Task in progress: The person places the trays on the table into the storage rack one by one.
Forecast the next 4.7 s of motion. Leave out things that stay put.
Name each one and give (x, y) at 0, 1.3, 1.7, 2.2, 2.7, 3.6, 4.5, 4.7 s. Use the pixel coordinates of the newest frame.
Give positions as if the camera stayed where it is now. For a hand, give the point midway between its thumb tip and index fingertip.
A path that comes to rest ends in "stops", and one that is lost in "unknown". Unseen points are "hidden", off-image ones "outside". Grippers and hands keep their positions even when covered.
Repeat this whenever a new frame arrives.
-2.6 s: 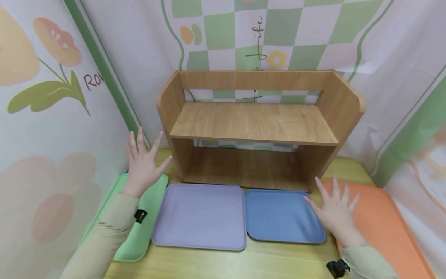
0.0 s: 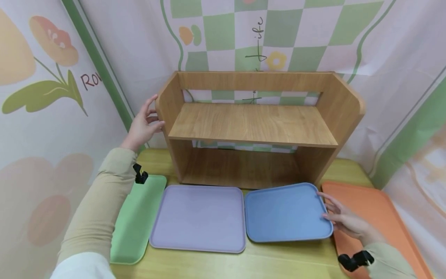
blue tray: (287, 213) (260, 154) (257, 142) (250, 137) (242, 132) (231, 128) (220, 127) (215, 128)
right hand: (329, 203) (316, 161) (308, 152) (295, 146) (280, 144) (278, 140) (260, 140) (253, 140)

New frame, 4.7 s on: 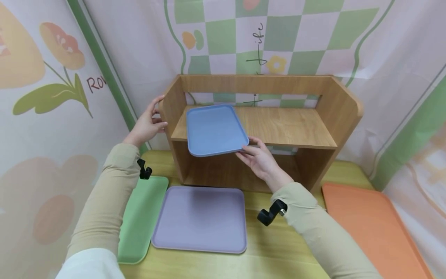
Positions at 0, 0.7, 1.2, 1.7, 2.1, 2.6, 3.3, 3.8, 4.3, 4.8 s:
blue tray: (216, 129) (204, 126) (201, 123) stops
right hand: (254, 141) (238, 140) (231, 138) (234, 139) (244, 142) (259, 157) (286, 184) (345, 196) (402, 221) unknown

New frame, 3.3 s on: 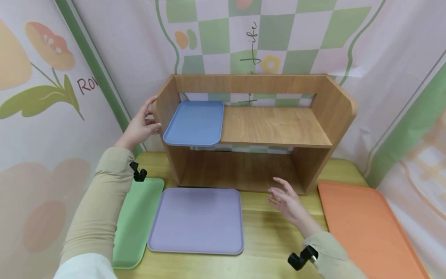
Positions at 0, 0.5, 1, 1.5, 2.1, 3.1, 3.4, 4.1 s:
orange tray: (366, 229) (366, 229) (366, 229) (366, 229) (365, 229) (348, 225) (344, 225) hidden
right hand: (282, 184) (340, 195) (397, 218) unknown

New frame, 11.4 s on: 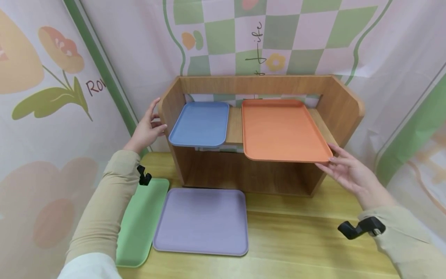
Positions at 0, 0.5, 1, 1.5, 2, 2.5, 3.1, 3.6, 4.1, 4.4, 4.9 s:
right hand: (338, 152) (338, 156) (323, 176) (309, 190) (288, 208) (270, 212) (251, 214) (246, 213) (248, 211) (243, 213) (243, 216)

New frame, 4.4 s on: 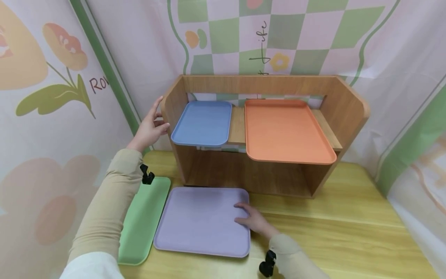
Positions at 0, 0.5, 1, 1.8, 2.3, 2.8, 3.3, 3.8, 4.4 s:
purple tray: (204, 220) (205, 222) (217, 221) (236, 204) (238, 194) (229, 194) (226, 189) (223, 186) (223, 186)
right hand: (244, 213) (244, 216) (256, 214) (274, 208) (272, 204) (257, 215) (243, 214) (236, 211) (268, 202)

